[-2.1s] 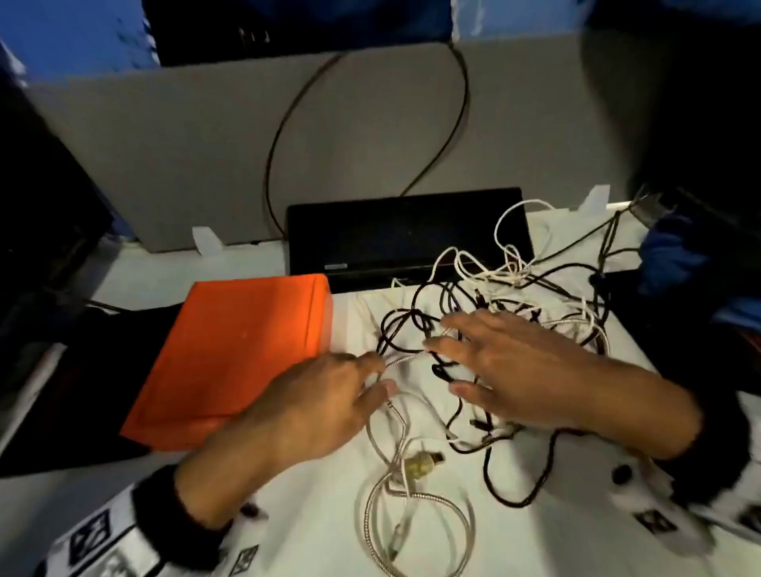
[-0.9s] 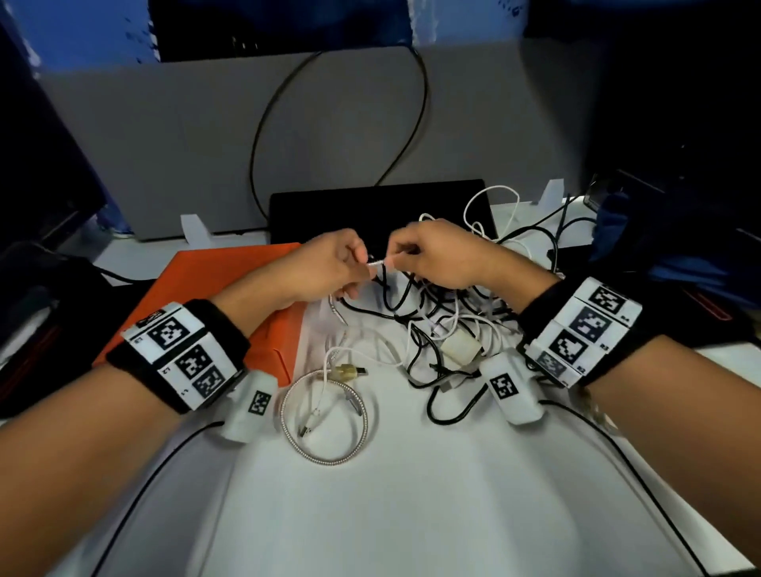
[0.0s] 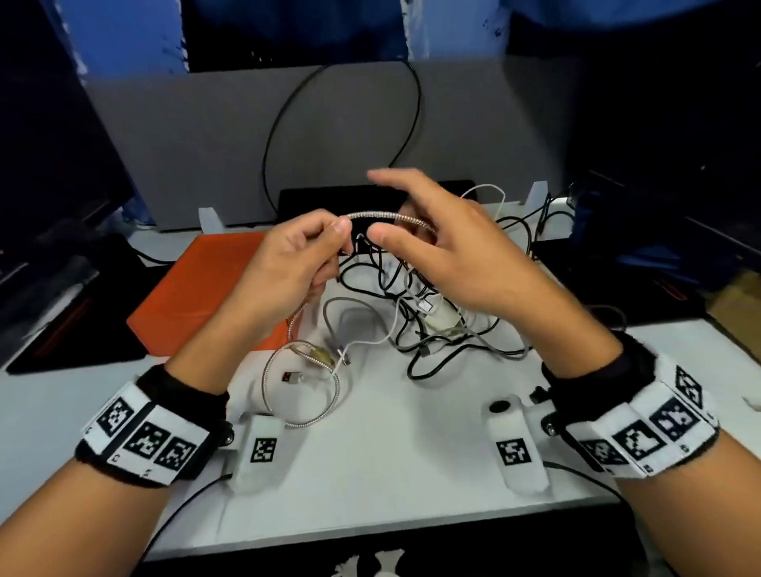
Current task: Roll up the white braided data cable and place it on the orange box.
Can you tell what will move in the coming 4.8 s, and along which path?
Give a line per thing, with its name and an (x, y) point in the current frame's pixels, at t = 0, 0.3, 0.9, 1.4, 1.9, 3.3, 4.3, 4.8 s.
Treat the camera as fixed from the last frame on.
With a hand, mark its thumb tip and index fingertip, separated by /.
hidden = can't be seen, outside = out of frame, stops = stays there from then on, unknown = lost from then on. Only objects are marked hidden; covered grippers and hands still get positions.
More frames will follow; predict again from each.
white braided data cable: (363, 217) (373, 221) (362, 211) (327, 272) (369, 229) (358, 201) (337, 183) (335, 318)
left hand: (347, 223)/(345, 253) (325, 246)/(323, 280) (323, 240)/(314, 274) (344, 231)/(350, 252) (310, 221)/(321, 254) (307, 217)/(319, 246) (286, 199)/(300, 232) (333, 238)/(362, 226)
right hand: (375, 228)/(369, 183) (441, 176)/(434, 186) (414, 165)/(417, 185) (336, 257)/(330, 214) (438, 195)/(437, 194) (414, 200)/(404, 216) (401, 209)/(384, 218) (348, 367)/(351, 365)

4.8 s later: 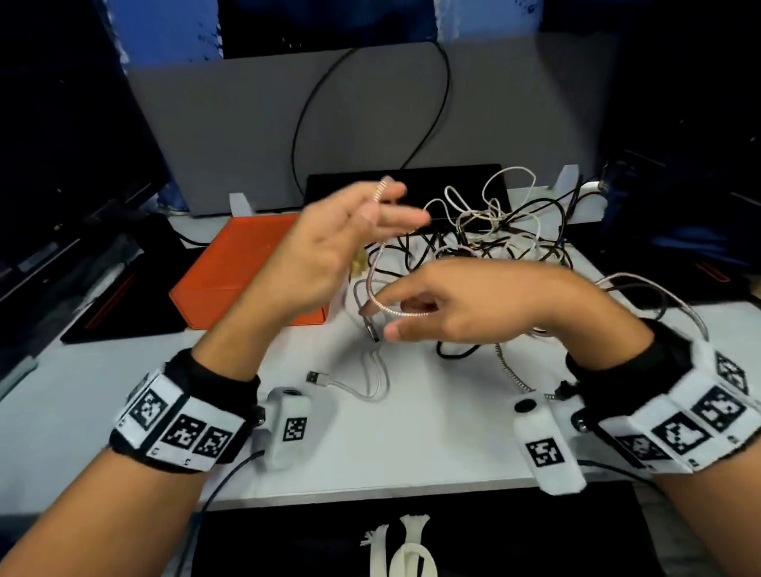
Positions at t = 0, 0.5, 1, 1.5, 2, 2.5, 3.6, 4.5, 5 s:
white braided data cable: (372, 285) (383, 229) (385, 195) (333, 193) (382, 222) (389, 226) (371, 213) (338, 192) (382, 226)
left hand: (371, 206)/(398, 196) (381, 225)/(407, 239) (367, 189)/(394, 214) (292, 143)/(324, 136) (378, 208)/(392, 255) (385, 209)/(411, 232) (366, 204)/(385, 215) (347, 178)/(370, 160) (374, 214)/(394, 238)
right hand: (385, 332)/(386, 333) (397, 196)/(401, 235) (422, 151)/(416, 196) (391, 269)/(384, 273) (391, 201)/(406, 196) (400, 176)/(402, 227) (409, 191)/(414, 232) (381, 291)/(386, 302) (400, 189)/(393, 203)

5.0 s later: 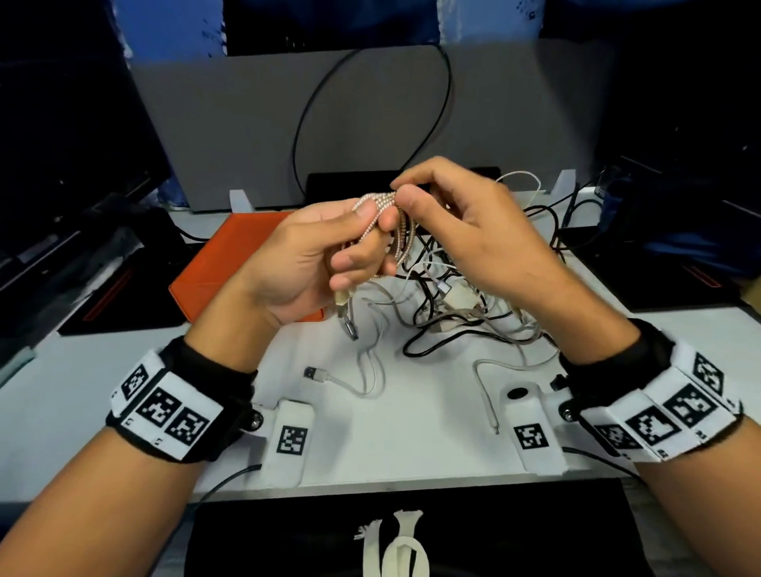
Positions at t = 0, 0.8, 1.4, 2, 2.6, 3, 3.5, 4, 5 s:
white braided data cable: (383, 224) (411, 256) (393, 212) (393, 210) (400, 227) (403, 224) (403, 234) (392, 221) (392, 225)
left hand: (375, 212)/(394, 236) (398, 196)/(398, 240) (357, 172)/(381, 207) (376, 196)/(391, 221) (357, 194)/(368, 195) (394, 219)/(362, 217) (405, 213)/(413, 213) (380, 204)/(386, 223) (381, 203)/(377, 235)
right hand: (401, 188)/(394, 202) (395, 212)/(428, 250) (410, 168)/(396, 203) (417, 176)/(404, 209) (401, 205)/(434, 217) (406, 186)/(422, 229) (404, 199)/(424, 236) (420, 203)/(398, 213) (433, 172)/(422, 181)

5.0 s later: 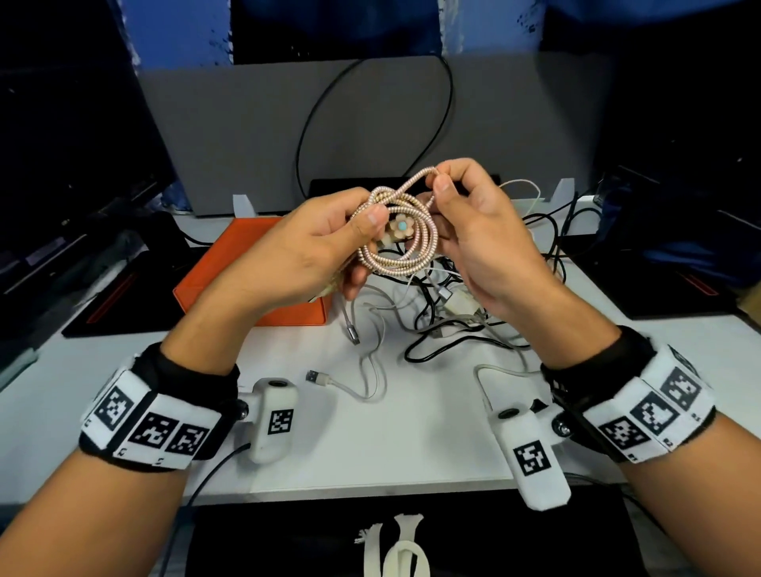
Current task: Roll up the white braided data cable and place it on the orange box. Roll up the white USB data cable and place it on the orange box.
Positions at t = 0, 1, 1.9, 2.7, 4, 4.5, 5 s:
white braided data cable: (396, 232) (399, 221) (374, 195) (355, 239) (265, 230) stops
white USB data cable: (373, 360) (373, 360) (373, 360) (373, 360) (373, 360) (376, 348) (412, 245)
left hand: (386, 210)/(382, 242) (382, 198)/(370, 225) (358, 195)/(372, 194) (344, 169)/(364, 192) (274, 227)/(277, 224) (395, 276)/(395, 279) (413, 234)/(406, 237)
right hand: (436, 181)/(426, 190) (400, 253)/(384, 248) (414, 211)/(393, 211) (383, 254)/(371, 264) (427, 367)/(414, 352) (427, 315)/(424, 317) (445, 239)/(435, 208)

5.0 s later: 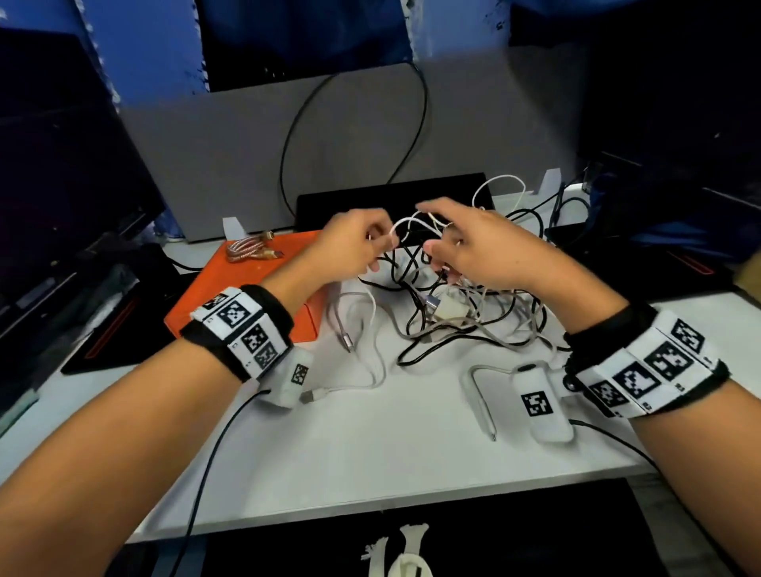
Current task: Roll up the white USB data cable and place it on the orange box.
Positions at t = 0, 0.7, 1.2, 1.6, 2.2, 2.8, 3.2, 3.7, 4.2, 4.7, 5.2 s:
white USB data cable: (383, 256) (403, 184) (365, 248) (393, 215) (367, 224) (325, 254) (351, 265) (351, 266) (307, 212) (353, 263) (341, 274)
left hand: (395, 242)/(389, 246) (316, 223)/(307, 252) (372, 255)/(367, 266) (357, 241)/(362, 255) (348, 235)/(361, 253) (314, 193)/(334, 202) (369, 237)/(384, 257) (364, 248)/(390, 252) (300, 190)/(327, 168) (364, 256)/(382, 265) (359, 260)/(383, 276)
right hand: (424, 244)/(413, 214) (505, 153)/(500, 180) (380, 227)/(391, 253) (466, 195)/(447, 177) (422, 187)/(412, 204) (365, 283)/(358, 283) (382, 232)/(406, 222) (385, 216)/(384, 235) (381, 265)/(344, 242) (390, 234)/(401, 250) (377, 228)/(384, 250)

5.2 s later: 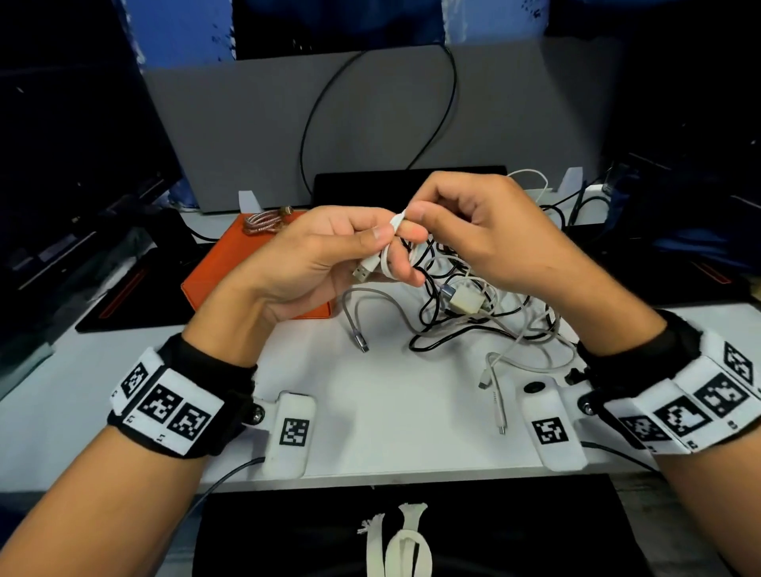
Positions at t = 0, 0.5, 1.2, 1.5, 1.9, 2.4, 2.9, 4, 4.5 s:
white USB data cable: (388, 240) (362, 190) (390, 217) (393, 222) (373, 180) (415, 222) (391, 188) (404, 174) (417, 214)
left hand: (388, 237)/(408, 255) (353, 173)/(379, 152) (385, 217)/(405, 237) (387, 210)/(417, 224) (371, 175)/(391, 176) (400, 235)/(412, 245) (374, 193)/(403, 188) (376, 198)/(404, 184) (398, 216)/(408, 213)
right hand: (409, 206)/(413, 229) (403, 245)/(386, 254) (407, 202)/(405, 210) (418, 186)/(415, 214) (392, 251)/(423, 281) (392, 220)/(436, 246) (415, 181)/(405, 226) (429, 178)/(413, 198) (433, 205)/(436, 234)

